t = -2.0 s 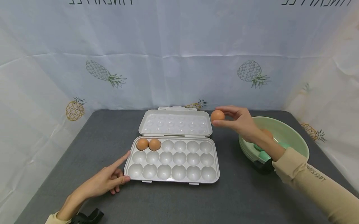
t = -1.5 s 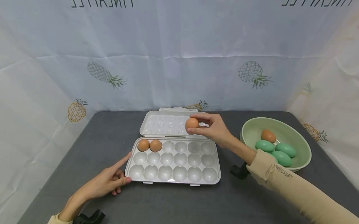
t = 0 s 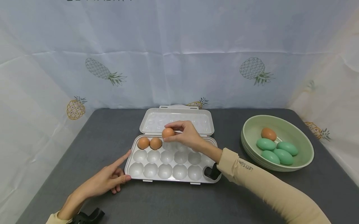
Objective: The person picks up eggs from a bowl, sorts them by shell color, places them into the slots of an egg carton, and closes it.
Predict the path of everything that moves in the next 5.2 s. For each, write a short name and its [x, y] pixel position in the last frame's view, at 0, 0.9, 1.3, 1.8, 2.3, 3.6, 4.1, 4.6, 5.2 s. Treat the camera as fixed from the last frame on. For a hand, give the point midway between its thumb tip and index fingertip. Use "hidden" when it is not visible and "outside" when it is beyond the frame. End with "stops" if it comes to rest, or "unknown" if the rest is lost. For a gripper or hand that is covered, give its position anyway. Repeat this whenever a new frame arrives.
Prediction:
brown egg: [168, 134] [168, 144] stops
right hand: [164, 134] [164, 145] [164, 145] [165, 140] [184, 125] [281, 113] [275, 121] [272, 125] [268, 128]

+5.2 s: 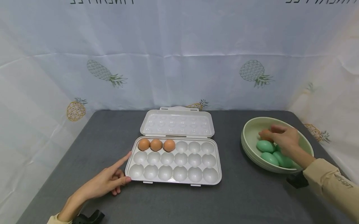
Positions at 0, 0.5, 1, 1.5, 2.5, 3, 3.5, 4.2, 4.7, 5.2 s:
brown egg: [267, 135] [261, 137] [255, 138] [253, 139] [253, 137] [250, 132] [241, 128] [218, 128] [204, 131] [186, 139]
right hand: [268, 129] [261, 134] [254, 138] [251, 140] [251, 138] [249, 134] [238, 128] [217, 129] [201, 132] [183, 141]

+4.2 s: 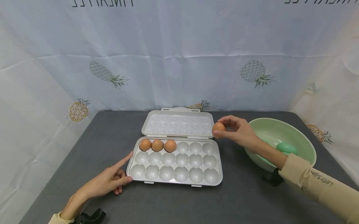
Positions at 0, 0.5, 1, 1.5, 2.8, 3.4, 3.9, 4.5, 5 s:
brown egg: [219, 129] [204, 132] [187, 140] [183, 146] stops
green egg: [261, 147] [261, 147] [261, 147] [261, 147] [261, 147] [261, 147] [261, 147] [260, 147] [253, 144]
right hand: [217, 129] [202, 132] [183, 142] [181, 148] [214, 123] [261, 125] [265, 137] [259, 146] [252, 144]

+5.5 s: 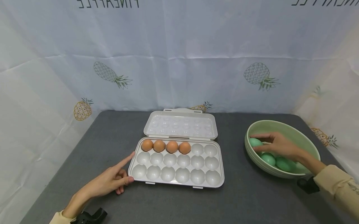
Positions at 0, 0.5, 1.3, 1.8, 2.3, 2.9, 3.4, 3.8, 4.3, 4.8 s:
green egg: [256, 144] [252, 126] [225, 122] [200, 125] [171, 132] [148, 151] [143, 158] stops
right hand: [254, 144] [252, 126] [222, 121] [198, 125] [166, 134] [141, 155] [137, 161] [137, 161] [138, 160] [145, 148]

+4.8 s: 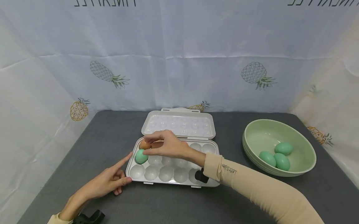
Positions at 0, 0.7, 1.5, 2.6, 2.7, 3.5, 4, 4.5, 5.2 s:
green egg: [283, 149] [283, 149] [283, 149] [284, 148] [282, 148] [259, 145] [255, 142] [257, 134] [242, 129]
right hand: [143, 148] [216, 129] [275, 131] [283, 149] [281, 149] [254, 145] [251, 142] [254, 133] [237, 128]

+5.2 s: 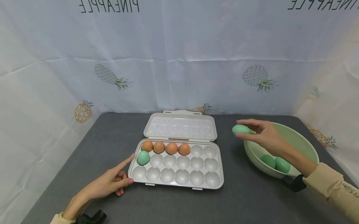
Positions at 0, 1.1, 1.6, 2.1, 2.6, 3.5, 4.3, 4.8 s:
green egg: [242, 130] [197, 138] [173, 147] [157, 159] stops
right hand: [239, 130] [194, 137] [168, 148] [152, 160] [150, 163] [150, 160] [207, 132] [257, 134]

